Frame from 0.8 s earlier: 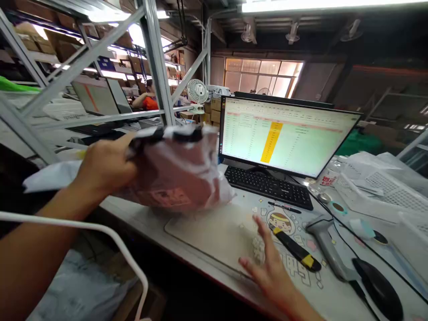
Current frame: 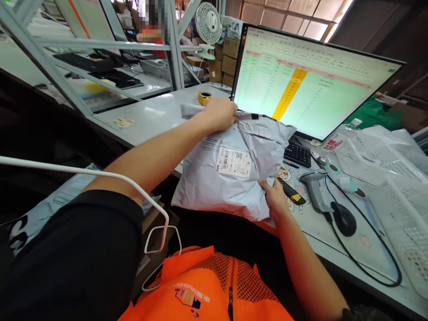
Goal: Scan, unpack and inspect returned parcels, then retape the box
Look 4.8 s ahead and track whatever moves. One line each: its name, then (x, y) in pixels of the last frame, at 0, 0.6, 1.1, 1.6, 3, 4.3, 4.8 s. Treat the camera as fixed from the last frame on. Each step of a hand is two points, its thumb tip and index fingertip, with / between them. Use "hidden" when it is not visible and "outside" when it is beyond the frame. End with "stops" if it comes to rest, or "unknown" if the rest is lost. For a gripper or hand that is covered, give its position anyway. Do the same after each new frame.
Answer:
white SF plastic mailer bag: (231, 166) (226, 195) (223, 191) stops
left hand: (238, 119)/(233, 112) (215, 193)/(223, 165) (225, 195)/(218, 164) (222, 199)/(217, 163) unknown
right hand: (258, 180)/(260, 175) (273, 193)/(270, 180) (233, 221)/(235, 190) unknown

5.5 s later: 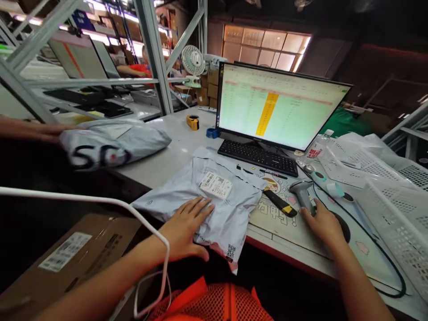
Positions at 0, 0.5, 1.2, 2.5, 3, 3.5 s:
grey handheld barcode scanner: (304, 196) (303, 185) (265, 184) (300, 193) hidden hidden
left hand: (207, 253)/(214, 209) (248, 240)/(246, 210) (247, 239)/(245, 210) unknown
right hand: (304, 207)/(314, 201) (298, 193)/(302, 198) (269, 205)/(282, 209) (301, 182)/(311, 176) (280, 170)/(279, 168) (268, 164)/(272, 159)

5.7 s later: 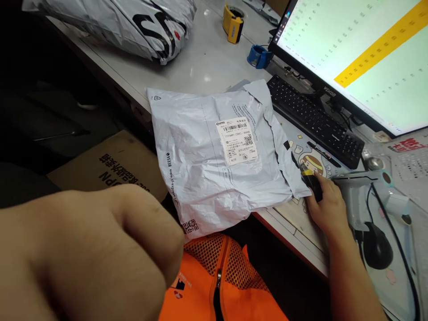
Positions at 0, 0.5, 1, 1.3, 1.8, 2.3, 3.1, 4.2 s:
white SF plastic mailer bag: (221, 156) (221, 156) (221, 156) (221, 156) (227, 156) (221, 148) (223, 160) (207, 159)
yellow and black utility knife: (312, 185) (314, 186) (313, 184) (311, 184) (313, 185) (313, 184) (315, 205) (347, 215)
right hand: (307, 189)/(314, 172) (307, 188)/(314, 172) (307, 187)/(312, 172) (307, 185)/(312, 173) (307, 186)/(308, 175) (305, 184)/(307, 175) (280, 192)/(280, 177) (241, 165)/(248, 139)

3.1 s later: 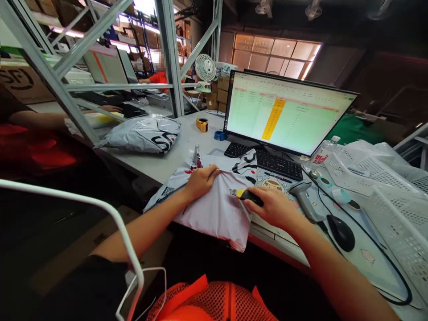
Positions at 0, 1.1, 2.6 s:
white SF plastic mailer bag: (209, 198) (198, 199) (209, 219)
yellow and black utility knife: (250, 197) (283, 203) (283, 203)
left hand: (217, 171)/(216, 176) (226, 172)/(224, 177) (234, 203)/(240, 184)
right hand: (242, 202)/(243, 196) (218, 196)/(220, 180) (251, 211)/(252, 199)

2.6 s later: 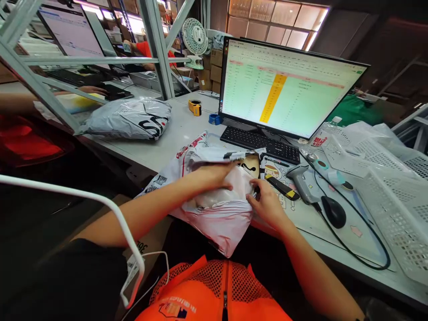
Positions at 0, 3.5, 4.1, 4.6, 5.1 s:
white SF plastic mailer bag: (207, 203) (175, 188) stops
grey handheld barcode scanner: (301, 182) (301, 182) (298, 178) (297, 168) (290, 168)
cream and white inner product bag: (237, 178) (212, 183) (213, 182) (214, 181) (216, 180)
left hand: (231, 187)/(237, 169) (231, 148)/(228, 139) (226, 147)/(220, 140) stops
right hand: (249, 194)/(250, 183) (246, 203)/(246, 183) (300, 184)/(314, 178) (300, 171)/(301, 185) (295, 173)/(300, 186)

